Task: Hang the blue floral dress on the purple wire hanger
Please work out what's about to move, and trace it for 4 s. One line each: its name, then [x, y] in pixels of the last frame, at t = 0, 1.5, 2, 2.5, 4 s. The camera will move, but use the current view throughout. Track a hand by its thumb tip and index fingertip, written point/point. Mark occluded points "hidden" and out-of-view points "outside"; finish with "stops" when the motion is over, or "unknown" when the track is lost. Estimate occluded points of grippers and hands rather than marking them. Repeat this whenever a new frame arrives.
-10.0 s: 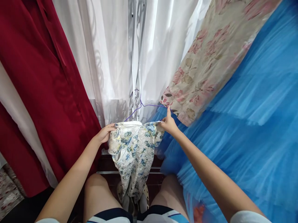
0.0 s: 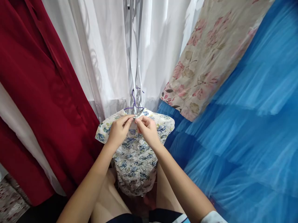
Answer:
blue floral dress: [135, 152] [165, 174] [167, 172] [159, 179] [140, 146]
purple wire hanger: [135, 110] [135, 110] [135, 110] [135, 110] [129, 114]
left hand: [133, 121]/[136, 117] [163, 163]/[166, 161] [164, 167]/[172, 168] [140, 172]/[138, 178] [129, 144]/[129, 148]
right hand: [137, 119]/[137, 124] [165, 168]/[161, 160] unknown

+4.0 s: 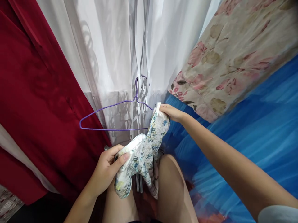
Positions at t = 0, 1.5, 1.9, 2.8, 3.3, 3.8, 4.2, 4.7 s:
blue floral dress: [143, 155] [147, 149] [152, 147] [131, 146] [119, 175] [149, 152] [143, 150] [133, 152]
purple wire hanger: [130, 111] [137, 106] [145, 105] [122, 127] [152, 145] [179, 109] [158, 103] [148, 104]
left hand: [128, 155]/[129, 159] [111, 111]/[111, 111] [101, 126]/[103, 129] [119, 129]/[118, 125] [159, 134]/[160, 139] [111, 128]/[131, 133] [117, 151]/[116, 138] [124, 162]/[119, 150]

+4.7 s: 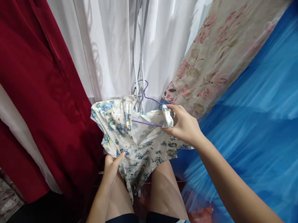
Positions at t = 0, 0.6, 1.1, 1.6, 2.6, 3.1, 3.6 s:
blue floral dress: [133, 142] [140, 151] [138, 148] [138, 148] [139, 139] [143, 139] [148, 136]
purple wire hanger: [144, 105] [146, 111] stops
left hand: [125, 153]/[121, 144] [128, 165]/[123, 156] [130, 167]/[126, 158] [126, 166]/[122, 160] [147, 176]/[148, 180] [148, 179]/[147, 184] [146, 130]/[144, 120]
right hand: [167, 127]/[167, 107] [157, 160]/[158, 150] [143, 166]/[143, 171] [149, 167]/[151, 177] [154, 148]/[153, 153] [153, 116]/[151, 120] [157, 123]/[157, 127]

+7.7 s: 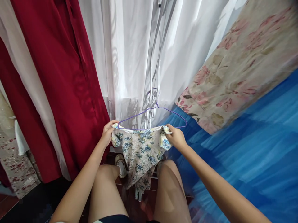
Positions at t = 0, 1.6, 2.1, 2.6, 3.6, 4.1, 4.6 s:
blue floral dress: [140, 154] [146, 151] [147, 153] [149, 155] hidden hidden [139, 156]
purple wire hanger: [156, 115] [157, 112] [156, 112] [155, 112] hidden hidden [148, 115]
right hand: [166, 132]/[164, 131] [179, 130]/[179, 125] unknown

